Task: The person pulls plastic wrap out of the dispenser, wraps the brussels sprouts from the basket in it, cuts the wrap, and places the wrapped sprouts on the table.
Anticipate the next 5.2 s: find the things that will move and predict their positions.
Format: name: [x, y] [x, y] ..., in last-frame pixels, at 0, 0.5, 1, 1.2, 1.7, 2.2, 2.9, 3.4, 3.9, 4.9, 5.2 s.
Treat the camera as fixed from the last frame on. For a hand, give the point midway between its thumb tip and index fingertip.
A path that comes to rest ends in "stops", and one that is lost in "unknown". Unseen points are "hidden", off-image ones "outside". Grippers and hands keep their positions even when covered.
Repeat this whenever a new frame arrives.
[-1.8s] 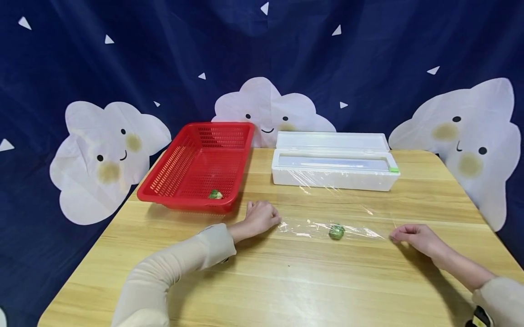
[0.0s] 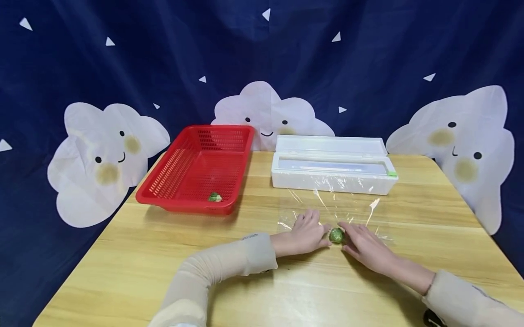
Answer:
green brussels sprout: [337, 235] [336, 236] [336, 233] [335, 232] [335, 228] [333, 216] [330, 218] [331, 218] [330, 217] [329, 206] [329, 203]
clear plastic wrap sheet: [334, 215] [334, 215] [334, 213] [333, 211] [334, 209] [332, 202] [329, 203] [332, 203] [330, 203] [329, 197] [329, 195]
left hand: [332, 237] [329, 236] [330, 239] [330, 237] [330, 233] [329, 216] [322, 209] [329, 220] [326, 218] [324, 203] [322, 202]
right hand: [341, 237] [342, 237] [340, 237] [338, 236] [336, 231] [333, 219] [332, 218] [333, 218] [331, 221] [332, 204] [332, 198]

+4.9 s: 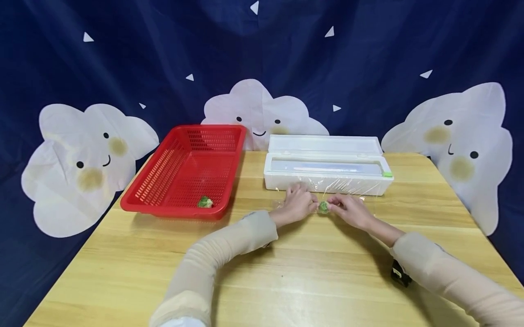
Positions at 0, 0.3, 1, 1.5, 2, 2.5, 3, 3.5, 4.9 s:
clear plastic wrap sheet: [323, 200] [325, 197] [331, 201] [335, 203] [334, 205] [339, 204] [317, 203] stops
left hand: [319, 206] [317, 205] [325, 207] [327, 208] [328, 208] [329, 208] [343, 198] [385, 176] [388, 174]
right hand: [327, 206] [326, 201] [339, 207] [368, 202] [384, 167] [382, 168] [382, 169] stops

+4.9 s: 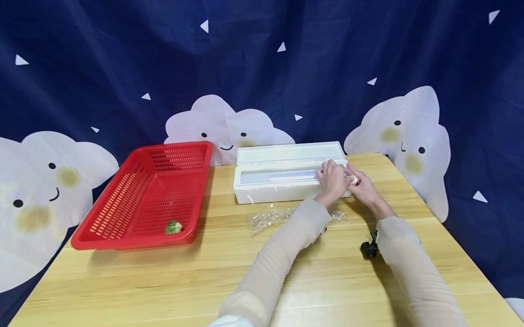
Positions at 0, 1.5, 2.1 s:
left hand: [352, 175] [345, 178] [317, 178]

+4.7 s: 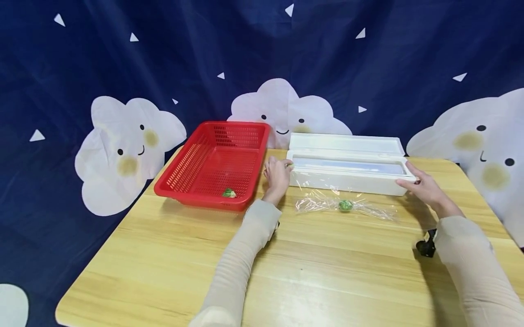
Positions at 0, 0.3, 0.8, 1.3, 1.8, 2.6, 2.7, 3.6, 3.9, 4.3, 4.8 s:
green brussels sprout: [346, 206] [346, 206] [346, 206] [347, 206] [346, 205] [347, 203] [347, 203] [343, 217] [341, 220] [340, 218] [340, 215]
left hand: [292, 164] [289, 162] [332, 178] [344, 206] [340, 209] [342, 206] [343, 207] [339, 216] [336, 220] [337, 219] [337, 215]
right hand: [404, 170] [407, 170] [418, 163] [355, 205] [348, 208] [349, 206] [349, 206] [345, 218] [342, 222] [341, 214] [344, 209]

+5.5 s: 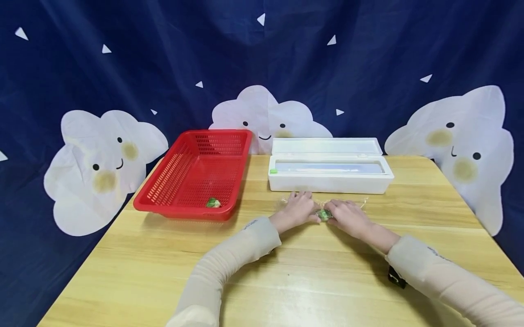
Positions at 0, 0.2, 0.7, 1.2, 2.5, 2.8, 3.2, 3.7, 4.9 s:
green brussels sprout: [324, 215] [324, 215] [323, 220] [325, 220] [327, 225] [325, 227] [325, 231] [325, 229] [324, 239]
clear plastic wrap sheet: [324, 213] [323, 214] [323, 220] [325, 219] [329, 227] [328, 229] [327, 236] [327, 235] [323, 234]
left hand: [321, 216] [318, 216] [318, 218] [314, 221] [328, 226] [326, 229] [325, 234] [325, 233] [323, 240]
right hand: [327, 217] [327, 216] [326, 221] [329, 219] [329, 222] [330, 230] [334, 235] [334, 241] [325, 246]

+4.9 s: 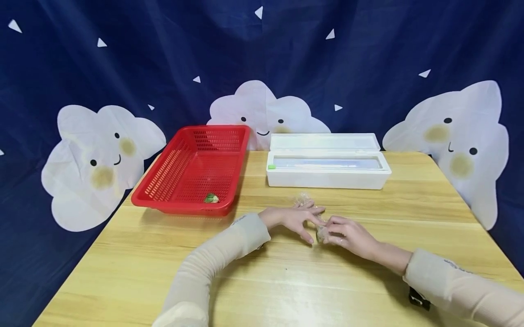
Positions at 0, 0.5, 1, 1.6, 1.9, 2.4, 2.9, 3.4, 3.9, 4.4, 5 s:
green brussels sprout: [322, 234] [322, 237] [323, 238] [325, 238] [325, 239] [325, 237] [326, 235] [324, 232] [325, 226] stops
clear plastic wrap sheet: [320, 230] [321, 224] [322, 223] [324, 223] [324, 225] [322, 227] [323, 226] [323, 222] [324, 220] [324, 217] [323, 222]
left hand: [321, 235] [319, 205] [321, 232] [321, 242] [320, 244] [318, 239] [322, 226] [313, 228] [322, 228] [323, 223] [320, 222]
right hand: [322, 241] [318, 235] [321, 224] [327, 220] [326, 225] [323, 243] [324, 238] [324, 230] [325, 222] [323, 223] [324, 228]

